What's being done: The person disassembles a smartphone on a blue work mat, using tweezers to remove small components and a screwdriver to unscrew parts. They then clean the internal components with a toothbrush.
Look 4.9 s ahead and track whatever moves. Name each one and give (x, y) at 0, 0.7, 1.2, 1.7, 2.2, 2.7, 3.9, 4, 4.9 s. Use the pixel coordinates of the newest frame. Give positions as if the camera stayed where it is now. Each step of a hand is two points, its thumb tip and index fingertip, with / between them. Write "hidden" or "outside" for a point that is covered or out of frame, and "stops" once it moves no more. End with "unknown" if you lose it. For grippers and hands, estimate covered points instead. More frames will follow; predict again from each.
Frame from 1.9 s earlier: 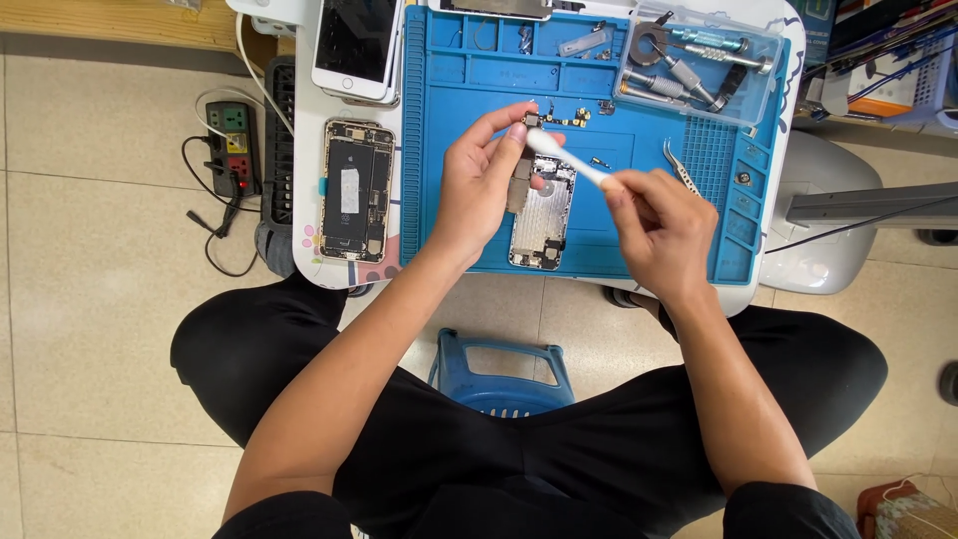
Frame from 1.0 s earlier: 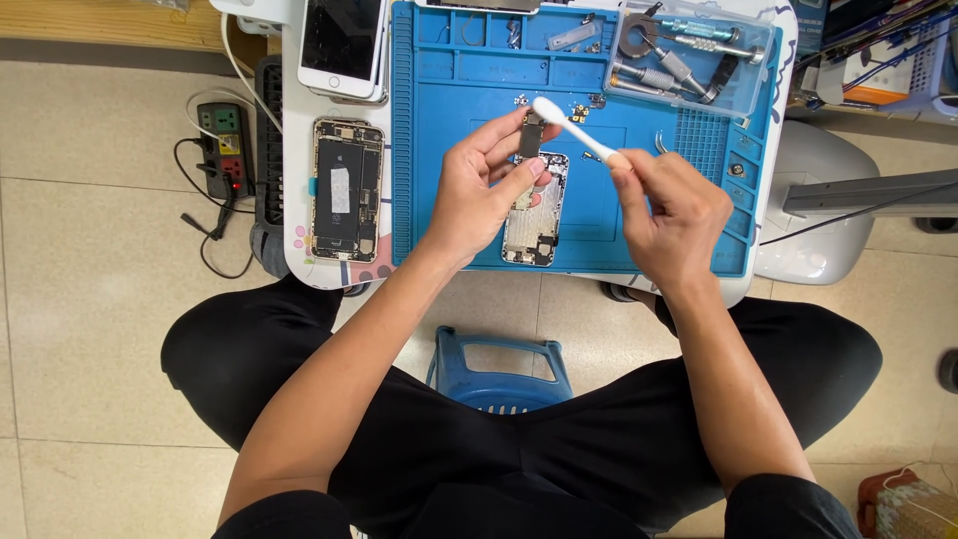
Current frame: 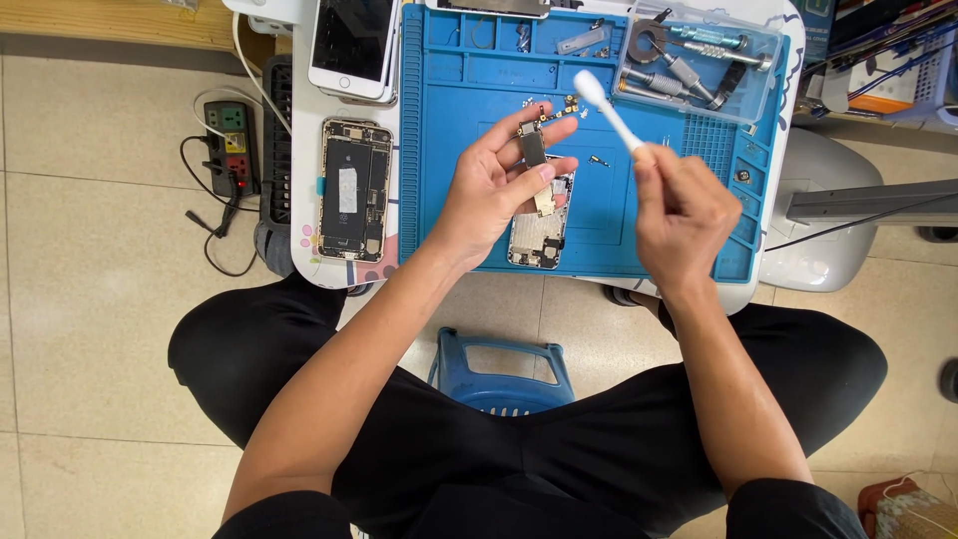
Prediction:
white toothbrush: (632, 142) (631, 148) (598, 172) (597, 178) (599, 185) (597, 189) (603, 177) (600, 182) (622, 156)
phone logic board: (536, 159) (530, 155) (540, 171) (533, 168) (553, 141) stops
left hand: (554, 171)/(548, 109) (549, 165)/(547, 111) (560, 180)/(562, 125) (544, 178)/(542, 112) (556, 190)/(553, 105) (550, 184)/(553, 113) (552, 190)/(555, 113) (551, 190)/(556, 117) (548, 182)/(548, 120)
right hand: (645, 156)/(638, 142) (645, 163)/(640, 149) (613, 182)/(609, 177) (616, 181)/(608, 180) (618, 190)/(612, 195) (616, 193)/(613, 201) (626, 188)/(616, 181) (618, 191)/(611, 185) (645, 169)/(638, 168)

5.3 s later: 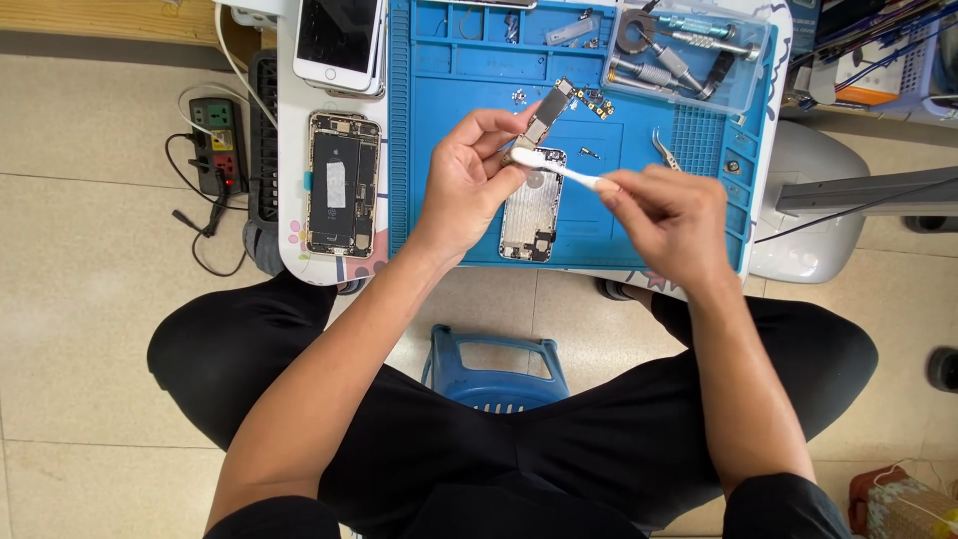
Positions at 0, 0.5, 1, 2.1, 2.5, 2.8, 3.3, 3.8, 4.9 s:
white toothbrush: (584, 180) (620, 140) (603, 150) (572, 182) (581, 169) (574, 172) (582, 171) (602, 157) (628, 156)
phone logic board: (540, 124) (533, 122) (515, 142) (523, 132) (519, 138) (517, 134) (523, 137) (523, 143) (559, 214)
left hand: (531, 167)/(529, 122) (530, 158)/(510, 131) (521, 145)/(501, 119) (519, 151)/(475, 136) (521, 148)/(470, 116) (523, 146)/(458, 98) (524, 148)/(480, 112) (527, 150)/(496, 141) (569, 181)/(582, 182)
right hand: (599, 188)/(593, 182) (640, 156)/(631, 148) (618, 166)/(609, 154) (584, 193)/(576, 186) (597, 182)/(585, 171) (593, 189)/(584, 176) (597, 183)/(590, 176) (614, 170)/(606, 164) (588, 196)/(592, 201)

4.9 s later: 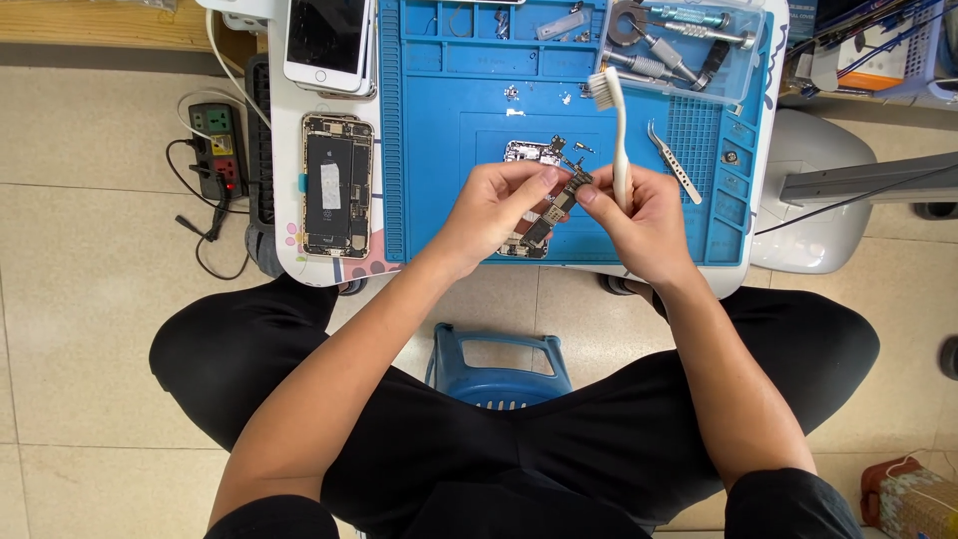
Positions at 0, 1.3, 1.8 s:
white toothbrush: (620, 150) (602, 159) (597, 157)
phone logic board: (551, 210) (541, 211) (521, 171)
left hand: (559, 177)/(573, 177) (558, 182)/(563, 167) (528, 158)/(528, 136)
right hand: (580, 191)/(585, 196) (574, 186)/(580, 183) (606, 163)/(600, 182)

